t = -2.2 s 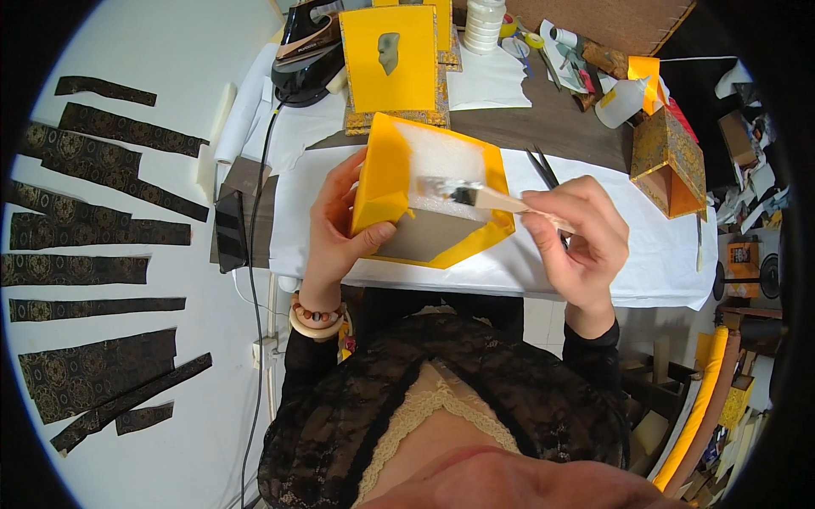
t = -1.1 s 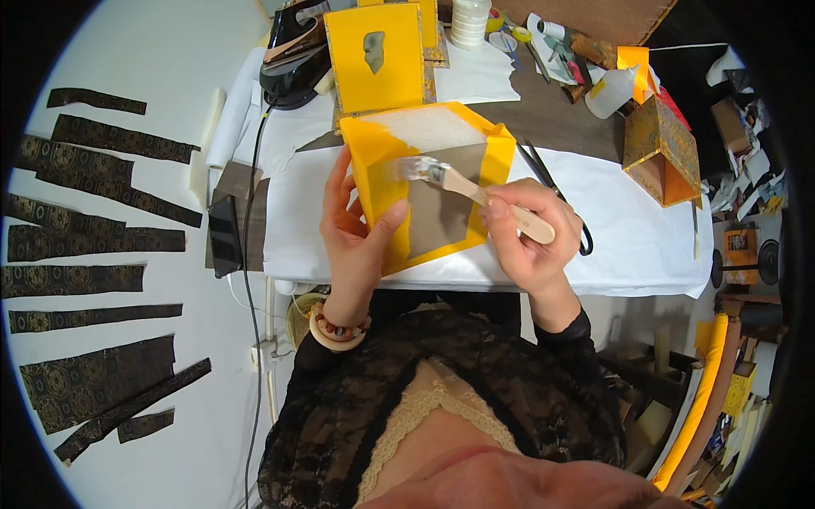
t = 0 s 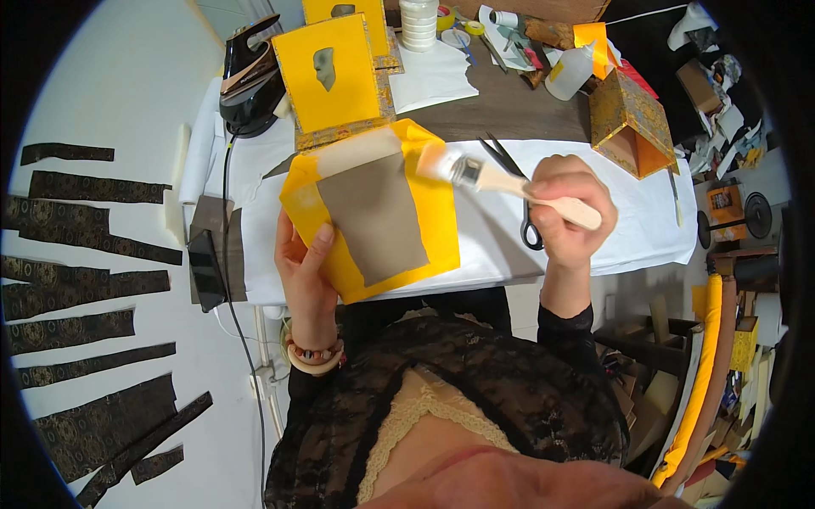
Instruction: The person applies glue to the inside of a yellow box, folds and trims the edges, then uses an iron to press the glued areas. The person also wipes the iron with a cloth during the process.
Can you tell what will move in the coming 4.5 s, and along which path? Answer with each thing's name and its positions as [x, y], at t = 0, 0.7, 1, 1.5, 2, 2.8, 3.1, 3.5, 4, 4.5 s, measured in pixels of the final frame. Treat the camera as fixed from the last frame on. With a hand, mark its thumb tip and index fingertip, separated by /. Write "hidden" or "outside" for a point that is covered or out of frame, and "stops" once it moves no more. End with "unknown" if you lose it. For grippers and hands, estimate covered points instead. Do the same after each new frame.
yellow fabric-covered box: [371, 207] [362, 206] [348, 181] [345, 187] [339, 190] [350, 196] [361, 207] [368, 227] [357, 215] [352, 207]
wooden-handled glue brush: [506, 185] [523, 152] [523, 118] [496, 187] [493, 175] [503, 147] [487, 203] [481, 231] [495, 239] [451, 237]
left hand: [329, 226]/[307, 191] [324, 236]/[297, 198] [344, 242]/[271, 200] [352, 259]/[319, 269] [356, 261]/[312, 273] [336, 258]/[267, 207] [330, 250]/[287, 202] [317, 241]/[310, 202] [309, 233]/[297, 197] [314, 233]/[288, 196]
right hand: [523, 203]/[535, 184] [539, 167]/[547, 158] [546, 148]/[543, 125] [518, 200]/[528, 185] [510, 181]/[523, 175] [437, 199]/[424, 150] [435, 221]/[416, 169] [452, 241]/[418, 182] [454, 253]/[418, 181] [417, 243]/[390, 169]

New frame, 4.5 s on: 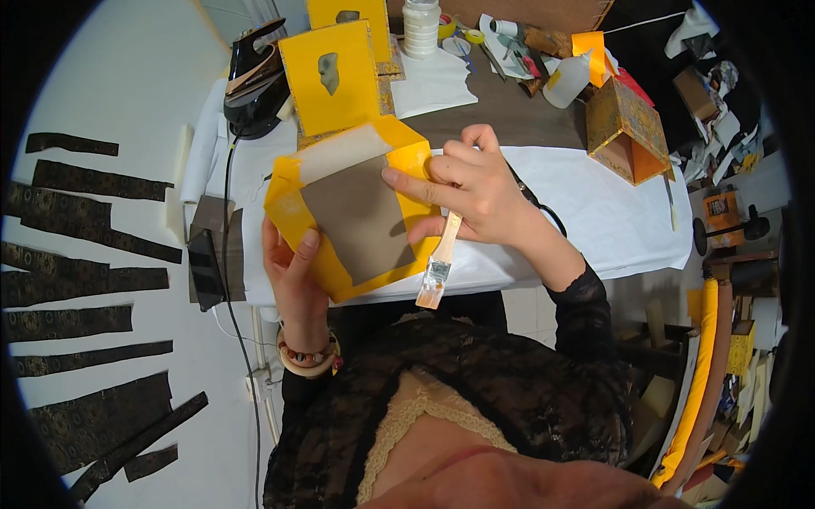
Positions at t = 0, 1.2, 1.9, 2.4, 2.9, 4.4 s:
yellow fabric-covered box: [353, 207] [357, 201] [372, 207] [372, 201] [338, 185] [306, 195]
wooden-handled glue brush: [450, 235] [430, 249] [413, 247] [420, 248] [426, 233] hidden
left hand: [315, 231]/[290, 196] [363, 228]/[305, 178] [364, 225]/[315, 175] [359, 217]/[307, 172] [321, 214]/[265, 191] [336, 241]/[266, 239]
right hand: [416, 242]/[391, 170] [378, 242]/[349, 202] [381, 244]/[346, 199] [380, 228]/[360, 177] [394, 198]/[384, 166] [602, 175]/[590, 194]

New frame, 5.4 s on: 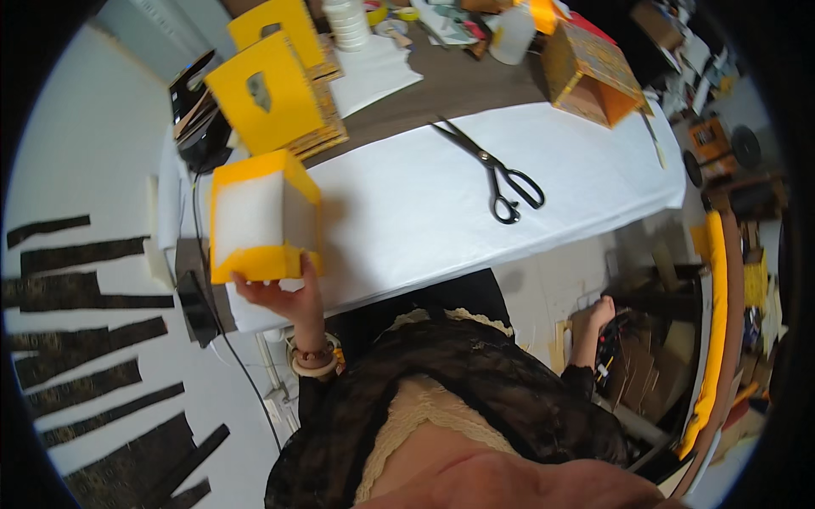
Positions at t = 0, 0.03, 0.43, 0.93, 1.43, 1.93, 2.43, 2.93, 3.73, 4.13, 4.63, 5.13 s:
yellow fabric-covered box: [265, 216] [264, 218] [262, 226] [267, 222] [269, 222] [264, 216] [231, 246] [225, 244] [221, 238] [234, 233] [216, 212] [210, 238]
black and copper cordless iron: [195, 102] [195, 102] [195, 102] [195, 102] [195, 102] [195, 102] [195, 102] [197, 87] [363, 136] [406, 137] [356, 133] [389, 122]
left hand: [304, 255]/[231, 272] [305, 255]/[232, 272] [294, 255]/[224, 269] [292, 254]/[221, 267] [293, 253]/[223, 266] [303, 254]/[233, 268] [276, 271]/[213, 290] [273, 274]/[209, 279] [287, 273]/[208, 270] [308, 279]/[237, 263] [273, 279]/[242, 246] [280, 280]/[202, 260]
right hand: [600, 295]/[599, 296] [601, 297]/[599, 298] [583, 261]/[581, 253] [586, 255]/[587, 251] [585, 257]/[584, 252] [602, 258]/[612, 251] [241, 50]/[275, 41] [194, 64]/[182, 61] [428, 222]/[434, 104] [478, 232]/[474, 120] [416, 189]/[432, 82] [476, 198]/[484, 97]

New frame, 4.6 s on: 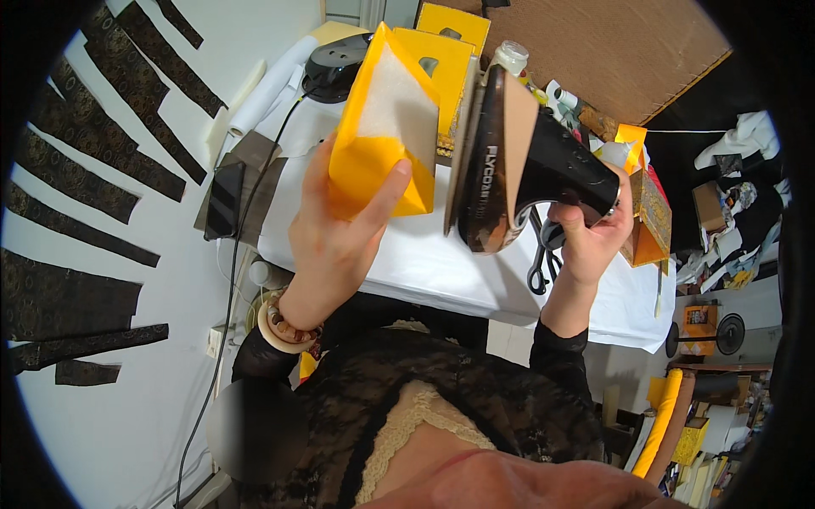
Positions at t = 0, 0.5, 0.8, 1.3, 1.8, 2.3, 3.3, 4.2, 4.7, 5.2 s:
yellow fabric-covered box: [386, 127] [366, 140] [382, 142] [388, 145] [371, 149] [406, 168] [388, 166] [410, 173] [414, 177] [387, 152]
black and copper cordless iron: [522, 159] [541, 167] [554, 181] [548, 190] [581, 172] [582, 165] [541, 176] [588, 180] [590, 186] [579, 185]
left hand: [371, 214]/[402, 166] [379, 219]/[365, 148] [387, 226]/[383, 160] [393, 232]/[391, 179] [391, 236]/[330, 185] [403, 254]/[383, 237] [379, 250]/[369, 229] [410, 258]/[385, 232] [413, 266]/[394, 241] [399, 237]/[348, 183]
right hand: [562, 214]/[585, 164] [589, 239]/[602, 191] [601, 265]/[599, 194] [598, 265]/[591, 203] [626, 231]/[609, 204] [615, 229]/[622, 191] [567, 194]/[594, 146] [621, 256]/[615, 213] [622, 268]/[604, 217] [620, 256]/[599, 215]

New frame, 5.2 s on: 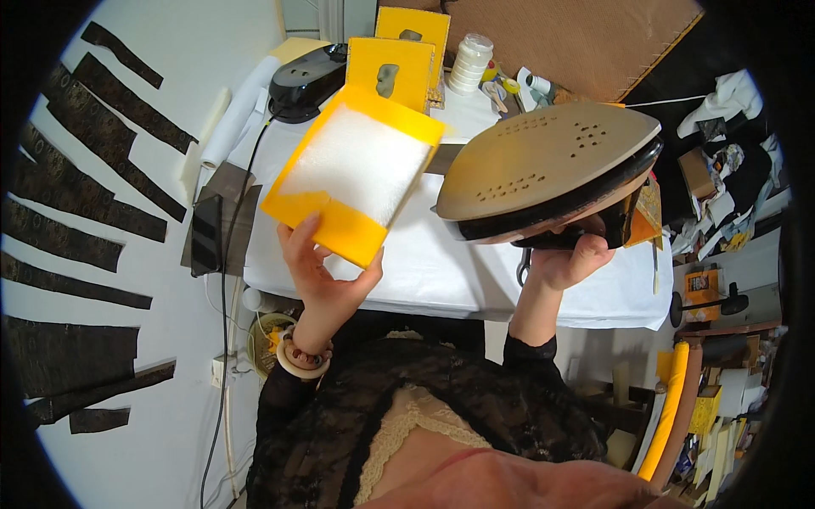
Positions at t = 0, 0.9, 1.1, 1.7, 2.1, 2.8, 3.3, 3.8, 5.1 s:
yellow fabric-covered box: [352, 173] [333, 175] [289, 206] [267, 192] [267, 199] [297, 241] [312, 244] [315, 236] [355, 253]
black and copper cordless iron: [556, 178] [528, 149] [451, 7] [254, 36] [266, 106] [335, 202] [346, 230] [350, 234] [435, 163]
left hand: [376, 256]/[314, 212] [353, 239]/[314, 181] [304, 255]/[242, 215] [282, 245]/[212, 207] [289, 248]/[219, 198] [317, 287]/[246, 230] [331, 293]/[260, 233] [340, 284]/[265, 222] [313, 319]/[279, 205]
right hand: [606, 249]/[581, 207] [589, 207]/[593, 169] outside [258, 12]/outside [270, 52]/[277, 26] [379, 153]/[360, 81] [412, 205]/[392, 114] [418, 223]/[400, 134] [472, 148]/[438, 82]

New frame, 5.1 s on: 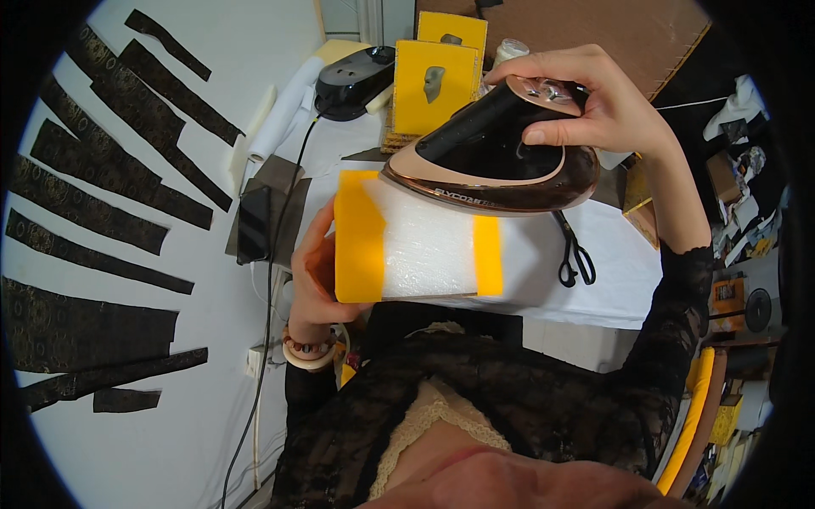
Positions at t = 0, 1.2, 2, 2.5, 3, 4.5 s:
yellow fabric-covered box: [416, 238] [411, 234] [383, 224] [401, 231] [393, 222] [336, 218]
black and copper cordless iron: [497, 155] [539, 193] [536, 197] [499, 170] [521, 167] [315, 7]
left hand: [374, 300]/[343, 191] [406, 307]/[346, 265] [394, 303]/[349, 292] [406, 304]/[353, 261] [409, 301]/[349, 244] [316, 256]/[289, 233]
right hand: [530, 144]/[498, 84] [592, 204]/[600, 150] [586, 208]/[597, 149] [550, 179]/[564, 132] [568, 169]/[575, 128] outside

